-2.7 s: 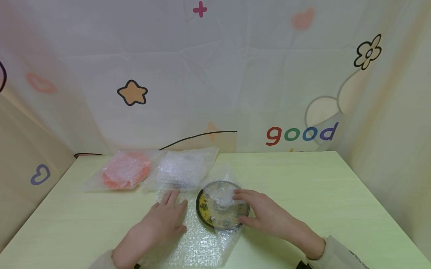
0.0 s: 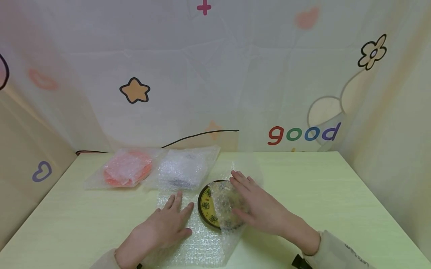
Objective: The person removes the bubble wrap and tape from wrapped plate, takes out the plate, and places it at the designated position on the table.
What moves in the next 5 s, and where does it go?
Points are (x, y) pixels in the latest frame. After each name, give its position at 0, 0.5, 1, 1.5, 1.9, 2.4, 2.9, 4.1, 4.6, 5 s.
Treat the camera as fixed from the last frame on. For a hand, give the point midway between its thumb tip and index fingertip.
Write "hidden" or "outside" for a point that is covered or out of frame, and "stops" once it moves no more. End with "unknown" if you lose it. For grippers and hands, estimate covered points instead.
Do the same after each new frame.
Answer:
clear bubble wrap sheet: (211, 220) (213, 220) (216, 220) (216, 220) (217, 220) (219, 220) (222, 220) stops
right hand: (233, 190) (241, 183) (245, 176) (246, 181) (249, 188) (256, 195) (264, 205) (279, 219) (275, 225) (272, 226)

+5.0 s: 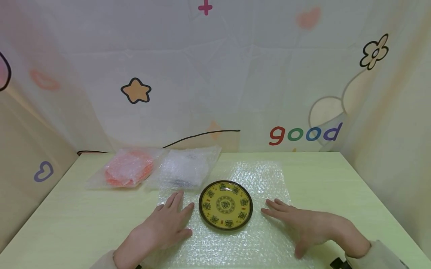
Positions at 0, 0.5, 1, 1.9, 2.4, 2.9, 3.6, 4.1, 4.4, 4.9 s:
yellow patterned plate: (226, 205) (226, 205) (226, 205) (226, 205) (225, 205) (226, 205) (230, 204) (243, 194) (252, 187) (268, 175)
right hand: (274, 226) (273, 228) (268, 213) (246, 191) (243, 191) (244, 189) (250, 189) (263, 183) (271, 180) (286, 174)

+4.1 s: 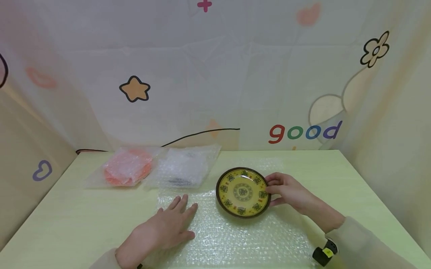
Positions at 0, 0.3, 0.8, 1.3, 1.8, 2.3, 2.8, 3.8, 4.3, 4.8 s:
yellow patterned plate: (243, 193) (251, 186) (268, 174) (281, 168) (297, 164) (310, 167) (315, 168) stops
right hand: (262, 181) (271, 179) (286, 172) (298, 170) (310, 169) (317, 172) (323, 173) (329, 174) stops

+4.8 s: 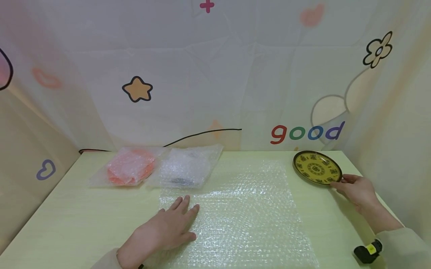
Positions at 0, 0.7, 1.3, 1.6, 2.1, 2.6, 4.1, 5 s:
right hand: (332, 176) (313, 172) (291, 179) (280, 188) (269, 202) (263, 213) unknown

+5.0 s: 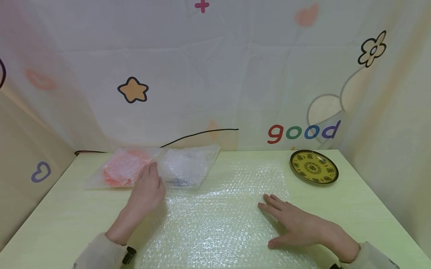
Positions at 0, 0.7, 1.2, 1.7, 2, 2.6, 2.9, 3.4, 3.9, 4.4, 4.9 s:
bubble-wrapped white plate: (185, 167) (184, 167) (182, 169) (180, 171) (179, 174) (177, 177) stops
left hand: (163, 167) (158, 171) (159, 188) (163, 191) (161, 193) (162, 196) (161, 193) (160, 173) (161, 167) (162, 172) (162, 172)

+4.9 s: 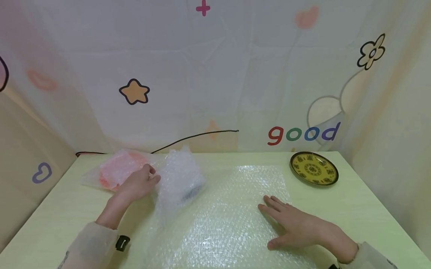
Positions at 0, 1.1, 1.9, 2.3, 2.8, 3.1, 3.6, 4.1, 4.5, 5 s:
bubble-wrapped white plate: (178, 179) (172, 181) (162, 179) (159, 179) (151, 176) (145, 174) (137, 171) (130, 165) (125, 162) (135, 168)
left hand: (163, 173) (156, 173) (148, 166) (144, 164) (137, 163) (132, 162) (123, 158) (114, 154) (109, 151) (118, 155)

